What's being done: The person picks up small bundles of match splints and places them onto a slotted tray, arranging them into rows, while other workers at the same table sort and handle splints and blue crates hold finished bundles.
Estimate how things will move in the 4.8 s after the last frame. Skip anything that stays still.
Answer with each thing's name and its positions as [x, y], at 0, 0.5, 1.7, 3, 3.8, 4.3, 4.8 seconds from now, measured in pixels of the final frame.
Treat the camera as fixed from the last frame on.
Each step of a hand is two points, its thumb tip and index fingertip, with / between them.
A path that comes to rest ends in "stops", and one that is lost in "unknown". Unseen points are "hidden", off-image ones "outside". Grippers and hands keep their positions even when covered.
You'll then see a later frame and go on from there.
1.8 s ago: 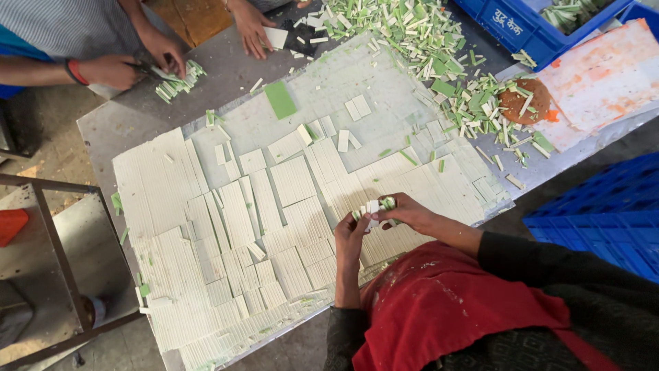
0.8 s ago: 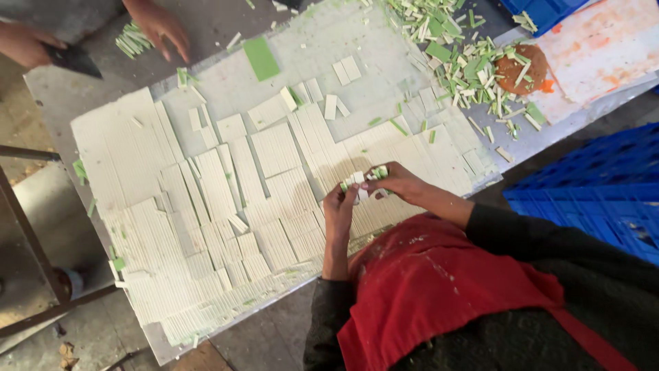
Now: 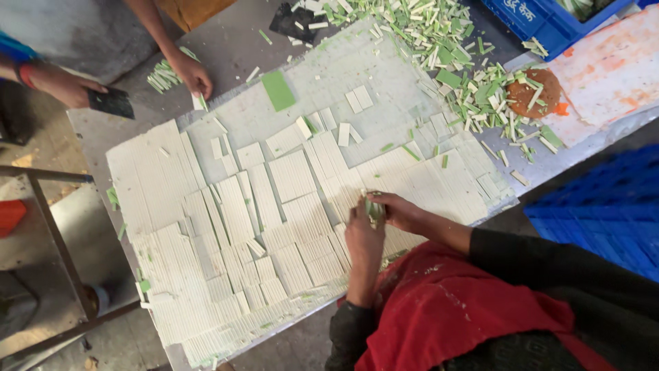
bundle of green and white splints: [374, 209] [387, 228] [390, 238] [395, 227] [398, 193] stops
short white scored splint slab: [288, 168] [288, 168] [288, 168] [289, 163] [388, 214] [388, 211] [370, 213]
left hand: [381, 212]/[363, 197] [390, 227]/[382, 198] [299, 175]/[278, 153] [293, 173]/[281, 151] [378, 205]/[371, 204] [363, 207]/[366, 205] [361, 209]/[363, 207]
right hand: [373, 197]/[364, 200] [377, 219]/[369, 219] [382, 248]/[374, 248] [387, 231]/[380, 226] [389, 202]/[382, 195] [396, 213]/[385, 196] [387, 208]/[385, 201]

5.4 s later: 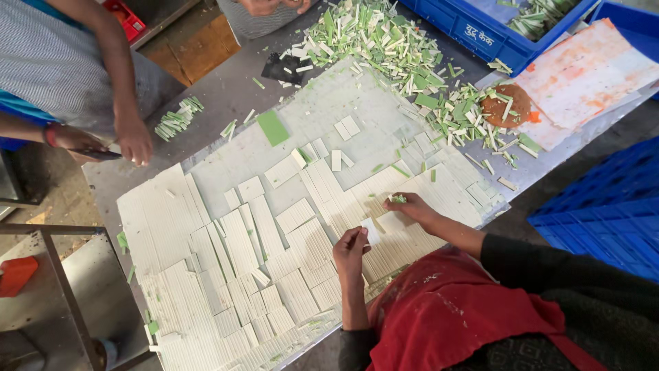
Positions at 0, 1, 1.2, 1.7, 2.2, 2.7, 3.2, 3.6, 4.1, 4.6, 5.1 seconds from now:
bundle of green and white splints: [397, 199] [404, 180] [390, 202] [393, 220] [393, 228] [415, 218] [426, 214] [412, 213] [403, 215] [400, 214] [398, 213]
left hand: [363, 230]/[365, 229] [364, 225]/[366, 224] [367, 226]/[369, 221] [369, 229]/[370, 226] [377, 231]/[376, 227] [390, 232]/[373, 211] [398, 246]/[385, 213] [385, 233]/[370, 220] [373, 231]/[374, 230] stops
right hand: [386, 202]/[385, 203] [390, 187]/[389, 188] [383, 208]/[379, 206] [380, 225]/[378, 222] [387, 225]/[379, 224] [406, 210]/[401, 209] [414, 215]/[410, 209] [400, 222]/[395, 214] [388, 230]/[384, 221] [385, 228]/[382, 220] [383, 225]/[381, 216]

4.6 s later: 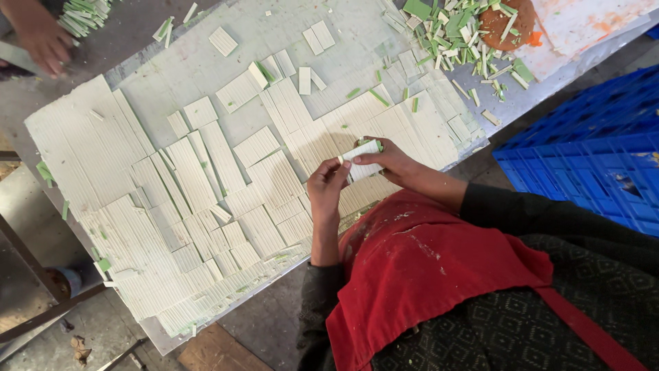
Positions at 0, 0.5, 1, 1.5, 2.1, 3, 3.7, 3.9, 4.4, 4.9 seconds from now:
white scored splint slab: [362, 162] [361, 157] [357, 158] [359, 158] [357, 158] [354, 153] [357, 150] [357, 150] [354, 152] [354, 156]
left hand: [344, 163]/[345, 161] [339, 162]/[341, 160] [343, 162]/[337, 153] [334, 164]/[332, 157] [339, 159]/[342, 161] [341, 152]/[346, 159] [344, 152]/[343, 155] [344, 151]/[345, 156] [337, 157]/[338, 155] [324, 157]/[330, 155]

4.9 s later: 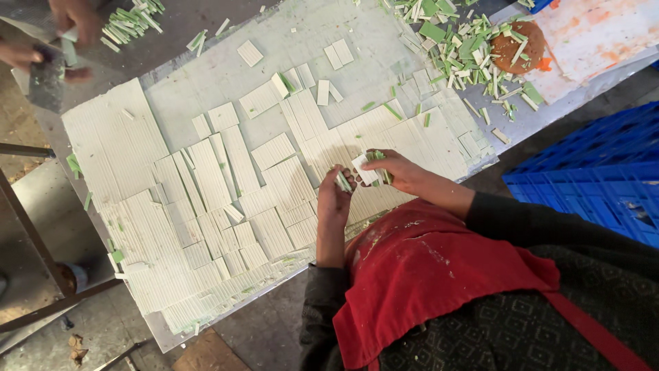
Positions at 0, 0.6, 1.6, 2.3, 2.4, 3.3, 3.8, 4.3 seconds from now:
bundle of green and white splints: [380, 165] [378, 162] [377, 161] [375, 162] [375, 162] [363, 177] [361, 173] [361, 167]
left hand: [337, 168]/[342, 167] [352, 169]/[352, 169] [351, 169]/[352, 170] [352, 169]/[353, 172] [353, 170]/[352, 171] [356, 165]/[347, 172] [359, 160]/[353, 157] [370, 166]/[345, 147]

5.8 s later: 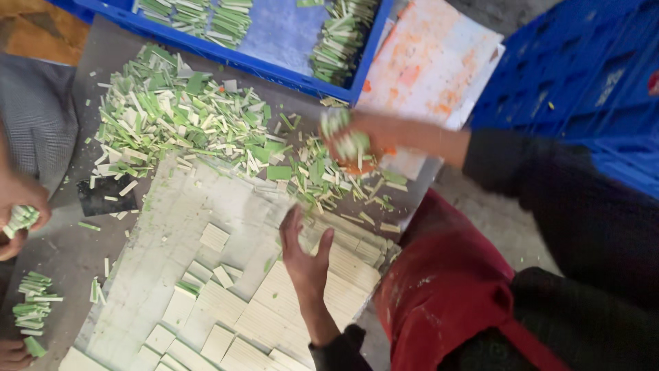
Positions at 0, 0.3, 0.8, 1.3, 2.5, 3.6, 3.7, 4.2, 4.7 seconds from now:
bundle of green and white splints: [346, 138] [296, 35] hidden hidden hidden hidden hidden hidden hidden
long white scored splint slab: [218, 307] [218, 307] [218, 307] [218, 307] [210, 294] [219, 339] [230, 352] [254, 344] [254, 348]
left hand: [334, 231]/[301, 209] [338, 258]/[317, 247] [334, 277]/[313, 268] [240, 281]/[211, 295] [214, 265]/[209, 275] [233, 307]/[222, 304] [241, 316]/[233, 311] [251, 324]/[255, 313] [253, 324]/[256, 312]
right hand: [331, 137]/[322, 131] [285, 54]/[293, 36] unknown

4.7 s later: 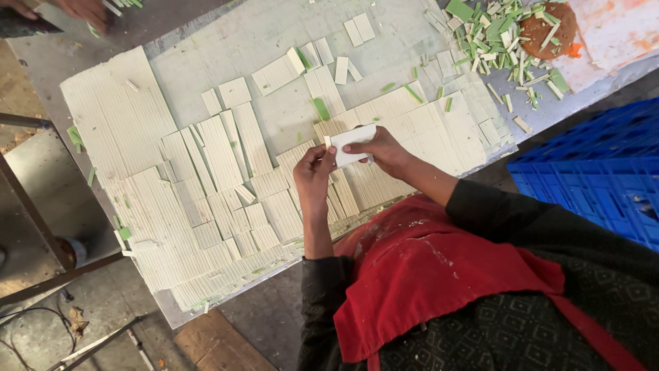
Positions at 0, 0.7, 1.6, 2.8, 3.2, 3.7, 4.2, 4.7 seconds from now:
long white scored splint slab: [352, 145] [357, 148] [360, 147] [364, 146] [364, 147] [363, 147] [367, 142] [371, 142]
left hand: [329, 149]/[332, 146] [335, 152]/[336, 152] [324, 151]/[328, 148] [342, 147]/[347, 151] [342, 150]/[345, 151] [339, 148]/[344, 153] [347, 150]/[350, 157] [332, 147]/[341, 155]
right hand: [348, 149]/[345, 142] [349, 152]/[348, 145] [352, 145]/[349, 144] [356, 143]/[352, 145] [354, 150]/[350, 148] [352, 147]/[348, 145] [357, 141]/[356, 140] [359, 139]/[360, 139]

